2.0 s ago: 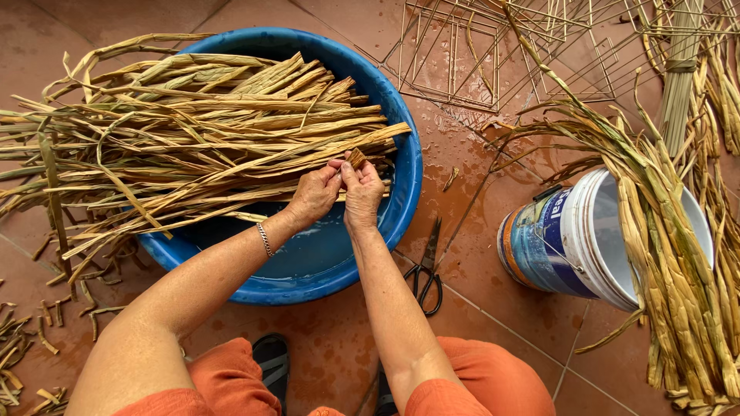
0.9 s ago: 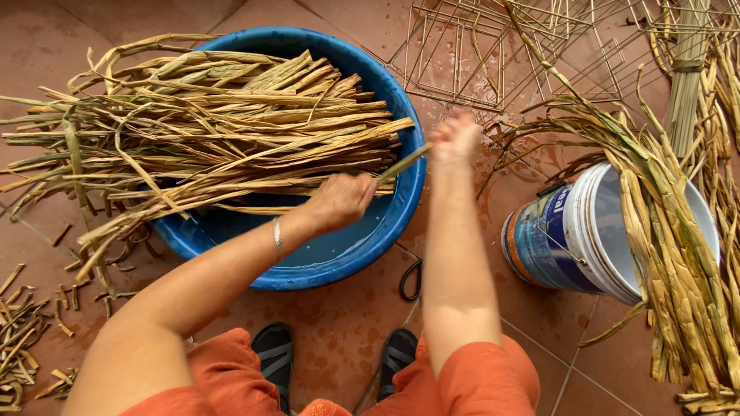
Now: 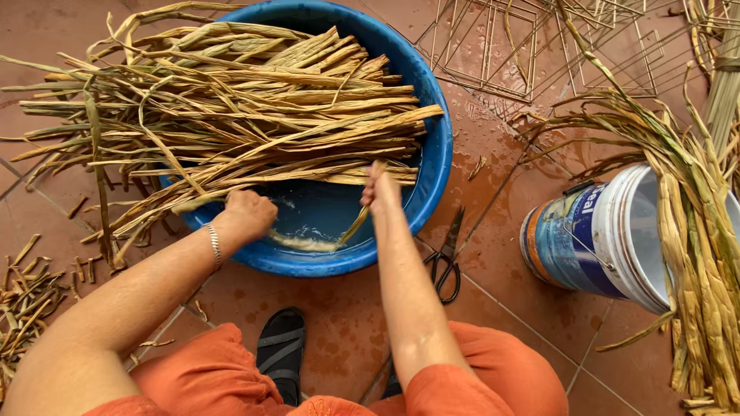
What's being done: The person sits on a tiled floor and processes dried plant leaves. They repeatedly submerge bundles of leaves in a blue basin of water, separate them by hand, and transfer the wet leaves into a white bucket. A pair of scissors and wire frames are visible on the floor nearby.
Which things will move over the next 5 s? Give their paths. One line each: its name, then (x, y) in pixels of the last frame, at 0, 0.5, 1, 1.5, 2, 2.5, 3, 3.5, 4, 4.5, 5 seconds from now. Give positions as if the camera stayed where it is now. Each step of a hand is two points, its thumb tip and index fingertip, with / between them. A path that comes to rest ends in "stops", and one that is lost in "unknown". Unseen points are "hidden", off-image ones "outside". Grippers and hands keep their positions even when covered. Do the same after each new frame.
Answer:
bundle of wet tan leaves: (324, 245) (322, 258) (318, 234) (323, 228) (358, 204) (320, 219) (305, 240) (321, 226) (324, 231) (327, 213) (354, 194)
left hand: (261, 219)/(260, 217) (307, 182)/(309, 179) (320, 189)/(322, 191) (349, 165)/(344, 176) (356, 211)/(342, 215) (264, 212)/(265, 214) (305, 179)/(305, 176) (331, 191)/(331, 197) (347, 190)/(351, 182) (344, 159)/(341, 169) (348, 196)/(341, 208)
right hand: (372, 166)/(368, 173) (360, 192)/(358, 191) (359, 160)/(355, 157) (356, 154)/(347, 154) (445, 144)/(439, 143) (386, 158)/(376, 164) (362, 178)/(359, 185) (362, 162)/(361, 166) (358, 158)/(351, 164) (353, 146)/(342, 144) (427, 140)/(420, 140)

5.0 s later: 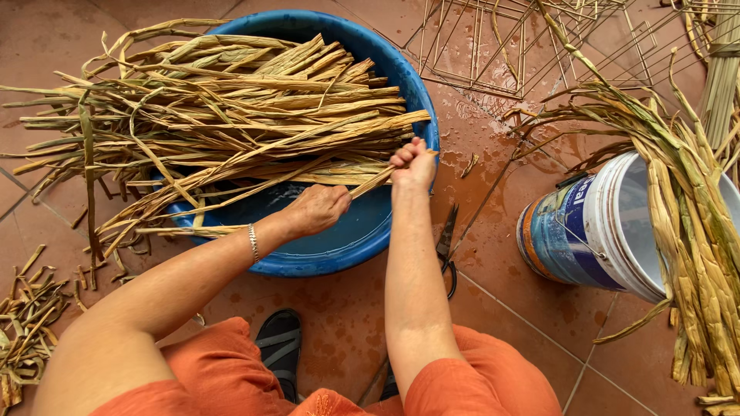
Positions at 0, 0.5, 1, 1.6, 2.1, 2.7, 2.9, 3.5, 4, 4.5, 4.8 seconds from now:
bundle of wet tan leaves: (353, 194) (318, 218) (317, 237) (316, 223) (322, 229) (321, 219) (336, 196) (349, 207) (323, 226) stops
left hand: (347, 196)/(340, 208) (267, 206)/(271, 205) (286, 211)/(303, 209) (335, 175)/(336, 173) (348, 180)/(346, 185) (347, 168)/(346, 184) (351, 177)/(349, 194) (312, 218)/(302, 222) (309, 223)/(310, 212) (294, 217)/(288, 219) (344, 174)/(339, 166)
right hand: (425, 138)/(418, 139) (392, 157)/(378, 161) (364, 186)/(365, 189) (348, 168)/(350, 169) (357, 159)/(354, 159) (369, 143)/(358, 143) (402, 132)/(397, 132) (497, 153)/(495, 147) (375, 178)/(374, 183) (388, 170)/(385, 180) (360, 166)/(366, 170)

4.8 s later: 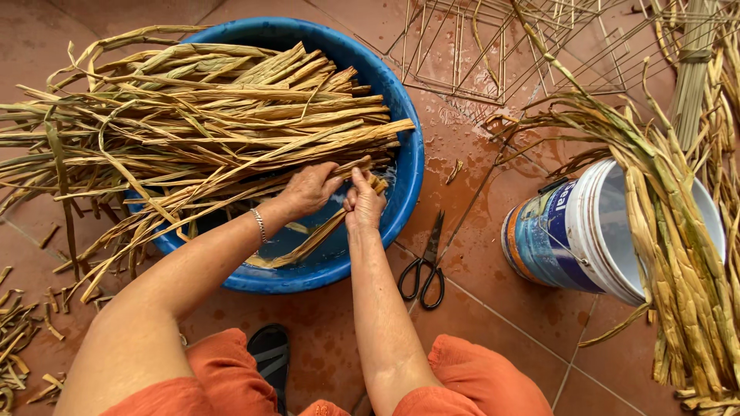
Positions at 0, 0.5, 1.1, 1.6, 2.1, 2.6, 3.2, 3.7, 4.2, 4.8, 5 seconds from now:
bundle of wet tan leaves: (319, 236) (322, 234) (330, 226) (325, 226) (337, 204) (370, 198) (341, 226) (324, 249) (320, 228) (349, 212) (346, 219)
left hand: (340, 178)/(335, 170) (348, 179)/(349, 179) (330, 178)/(331, 175) (333, 188)/(330, 185) (359, 174)/(348, 184) (344, 217)/(331, 220) (259, 232)/(260, 231) (308, 187)/(310, 186) (338, 169)/(342, 171) (323, 218)/(313, 222) (287, 235)/(279, 238)
right hand: (355, 170)/(361, 174) (359, 157)/(351, 162) (363, 155)/(363, 146) (368, 148)/(357, 148) (396, 139)/(386, 141) (488, 124)/(488, 122) (399, 145)/(392, 151) (345, 187)/(345, 187) (343, 163)/(339, 161) (426, 147)/(424, 146) (436, 145)/(428, 149)

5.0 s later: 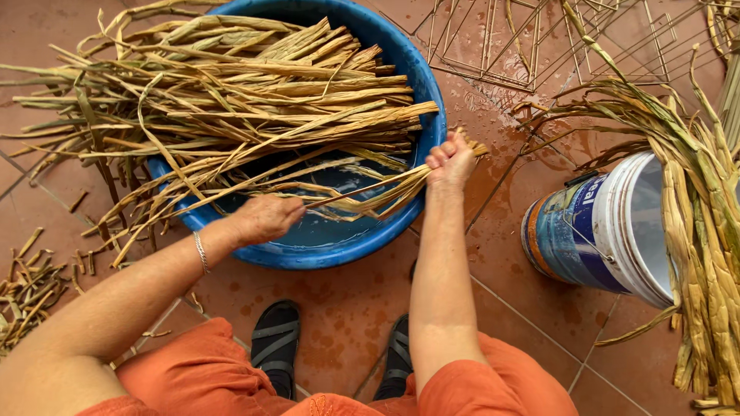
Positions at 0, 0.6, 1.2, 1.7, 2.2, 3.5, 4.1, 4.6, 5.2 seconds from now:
bundle of wet tan leaves: (361, 202) (339, 228) (335, 216) (331, 214) (329, 211) (338, 218) (334, 219) (329, 218) (329, 222)
left hand: (300, 213)/(292, 216) (323, 173)/(328, 163) (323, 176)/(326, 184) (313, 202)/(324, 200) (343, 163)/(344, 171) (322, 171)/(321, 152) (331, 185)/(330, 182) (351, 176)/(344, 179) (323, 186)/(327, 179)
right hand: (459, 132)/(450, 136) (369, 175)/(369, 172) (364, 157)/(360, 159) (357, 152)/(360, 151) (356, 145)/(350, 145) (374, 164)/(373, 167) (353, 163)/(352, 163) (359, 154)/(360, 159) (355, 177)/(354, 175)

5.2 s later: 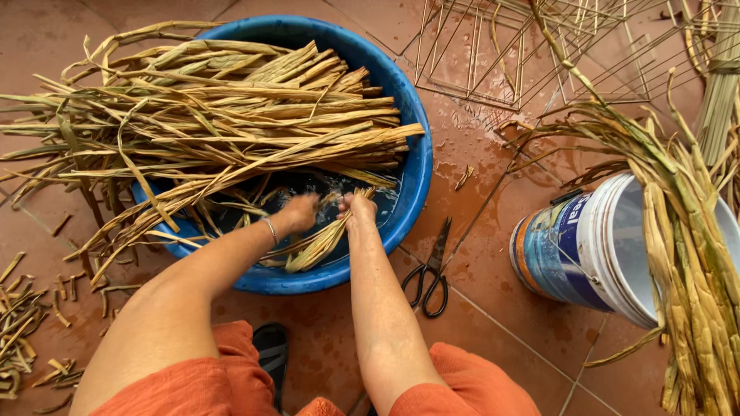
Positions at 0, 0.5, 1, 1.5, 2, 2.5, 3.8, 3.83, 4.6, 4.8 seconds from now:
bundle of wet tan leaves: (321, 243) (320, 233) (359, 209) (376, 203) (375, 171) (344, 204) (329, 224) (331, 224) (342, 201) (337, 215)
left hand: (314, 207)/(319, 200) (327, 189)/(328, 200) (344, 204)/(341, 213) (252, 228)/(259, 214) (388, 194)/(379, 184) (297, 224)/(291, 223) (322, 224)/(321, 215) (321, 222)/(320, 214) (273, 185)/(271, 168) (267, 216)/(265, 211)
right hand: (347, 197)/(346, 195) (343, 169)/(333, 171) (436, 140)/(427, 143) (496, 124)/(479, 134) (513, 43)/(486, 63) (447, 124)/(435, 140) (327, 227)/(327, 214) (332, 228)/(332, 218) (380, 208)/(379, 207) (341, 219)/(343, 220)

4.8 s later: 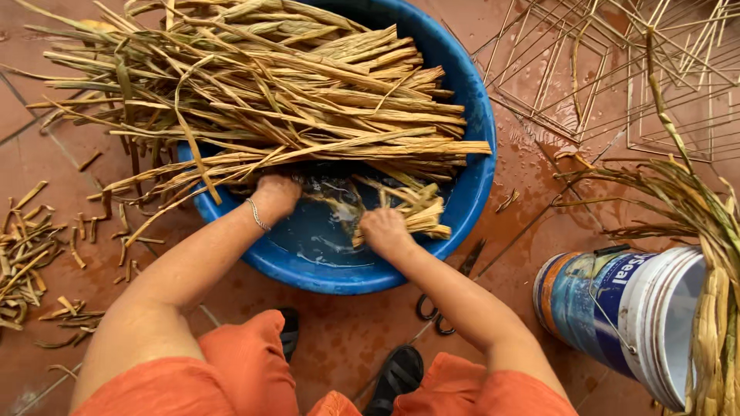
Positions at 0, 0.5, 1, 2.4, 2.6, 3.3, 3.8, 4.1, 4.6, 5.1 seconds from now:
bundle of wet tan leaves: (364, 217) (377, 202) (450, 192) outside outside outside outside stops
long flat dried leaf strip: (331, 151) (331, 151) (331, 151) (331, 151) (331, 151) (331, 151) (331, 151) (357, 149) (339, 155) (317, 209)
left hand: (291, 200)/(290, 194) (355, 237)/(368, 167) (453, 226)/(459, 201) (717, 238)/outside (660, 311)/(709, 281) (673, 322)/(726, 299) (459, 220)/(455, 206) (369, 165)/(374, 151) (355, 180)/(366, 160) (346, 206)/(351, 194)
right hand: (369, 224)/(370, 224) (396, 215)/(388, 198) (607, 93)/(554, 102) outside outside outside outside (512, 302)/(519, 295) (353, 231)/(358, 214) (395, 197)/(395, 195)

